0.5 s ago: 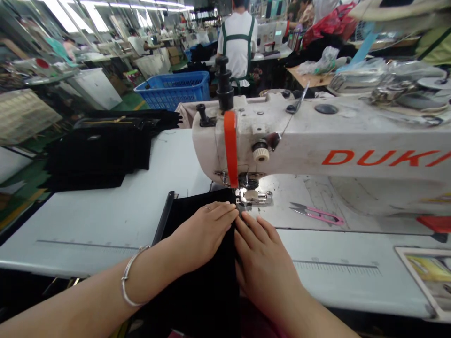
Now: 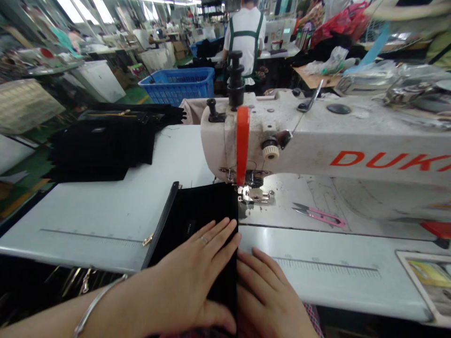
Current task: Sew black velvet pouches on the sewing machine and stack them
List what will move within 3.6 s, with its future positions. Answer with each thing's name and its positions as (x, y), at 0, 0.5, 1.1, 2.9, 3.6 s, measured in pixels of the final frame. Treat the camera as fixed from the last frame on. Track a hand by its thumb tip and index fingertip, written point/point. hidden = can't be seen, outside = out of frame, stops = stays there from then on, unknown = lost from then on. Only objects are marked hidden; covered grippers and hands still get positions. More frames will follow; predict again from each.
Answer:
black velvet zipper pouch: (197, 242) (195, 248) (195, 248) (200, 221) (203, 192)
left hand: (236, 318)/(242, 239) (209, 322)/(227, 320) (217, 329)/(232, 324) (218, 303)/(231, 290) (223, 249)/(236, 247)
right hand: (234, 296)/(232, 290) (229, 323)/(223, 324) outside unknown

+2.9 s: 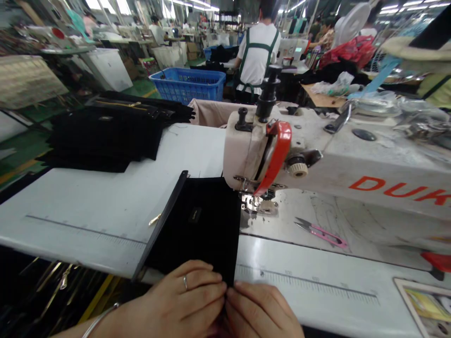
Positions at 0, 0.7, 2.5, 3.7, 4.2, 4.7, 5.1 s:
black velvet zipper pouch: (201, 225) (207, 196) (180, 215) (188, 238) (188, 236) (191, 218) (197, 196)
left hand: (215, 318)/(228, 304) (223, 258)/(236, 257) (222, 221)/(229, 213) (224, 297)/(238, 258) (225, 292)/(242, 266) (227, 265)/(240, 248) (226, 239)/(240, 225)

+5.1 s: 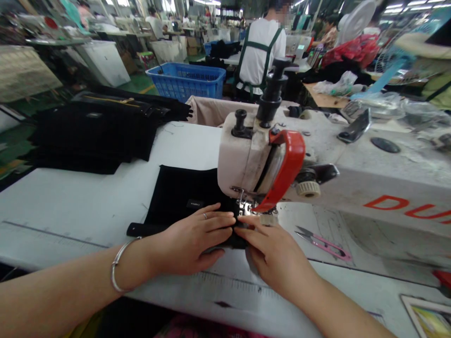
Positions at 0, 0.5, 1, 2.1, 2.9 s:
black velvet zipper pouch: (192, 202) (195, 190) (198, 189) (197, 180) (184, 181)
left hand: (222, 250)/(237, 235) (228, 230)/(237, 218) (230, 226)/(235, 225) (234, 208)/(235, 211) (229, 209)/(230, 209)
right hand: (253, 242)/(234, 231) (251, 235)/(238, 225) (248, 230)/(251, 233) (250, 223)/(241, 216) (245, 224)/(240, 222)

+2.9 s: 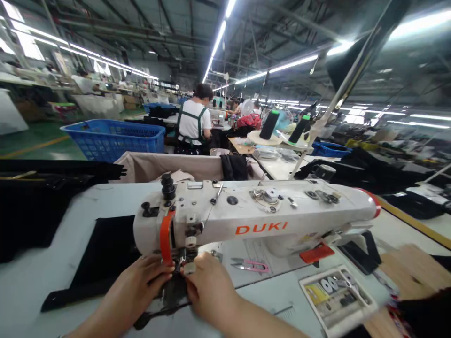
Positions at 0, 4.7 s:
black velvet zipper pouch: (109, 258) outside
left hand: (170, 271)/(173, 269) outside/(73, 319)
right hand: (188, 280)/(183, 280) outside

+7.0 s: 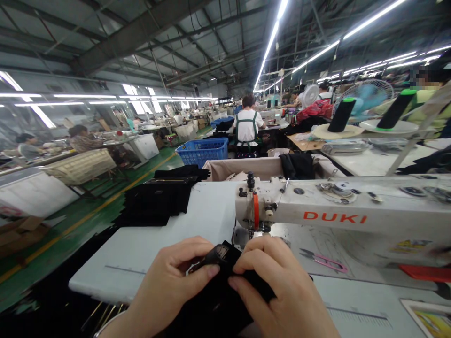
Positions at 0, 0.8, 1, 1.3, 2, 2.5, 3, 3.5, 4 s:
black velvet zipper pouch: (220, 299) (220, 297) (219, 295) (217, 294) (212, 302) (196, 311) (207, 285) (204, 290) (222, 265)
left hand: (220, 266)/(224, 265) (220, 263)/(226, 259) (221, 261)/(227, 256) (222, 257)/(227, 254) (219, 260)/(222, 261) (225, 267)/(223, 268) (236, 245)/(233, 247) (235, 250)/(228, 250) (249, 228)/(248, 229)
right hand: (244, 274)/(240, 278) (245, 272)/(244, 273) (245, 270)/(247, 274) (241, 267)/(239, 270) (233, 274)/(244, 274) (229, 294)/(221, 289) (242, 273)/(233, 267) (241, 282)/(232, 275) (255, 253)/(249, 253)

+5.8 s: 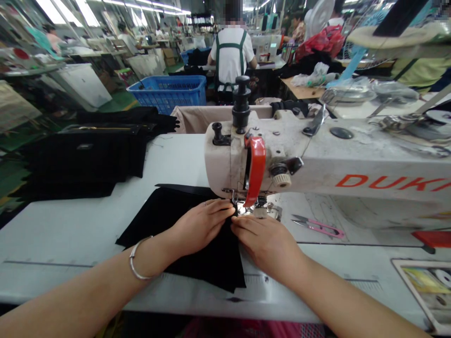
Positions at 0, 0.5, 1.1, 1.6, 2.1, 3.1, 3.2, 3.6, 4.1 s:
left hand: (222, 219)/(236, 211) (201, 268)/(231, 246) (196, 226)/(195, 234) (194, 232)/(198, 235) (194, 232)/(202, 222) (190, 256)/(227, 242) (191, 257)/(227, 240) (203, 240)/(220, 232) (207, 255)/(235, 249)
right hand: (243, 236)/(230, 229) (256, 215)/(258, 212) (237, 274)/(229, 267) (243, 265)/(234, 261) (245, 258)/(238, 251) (239, 269)/(233, 267) (240, 271)/(233, 269) (239, 271)/(232, 269) (237, 276)/(230, 274)

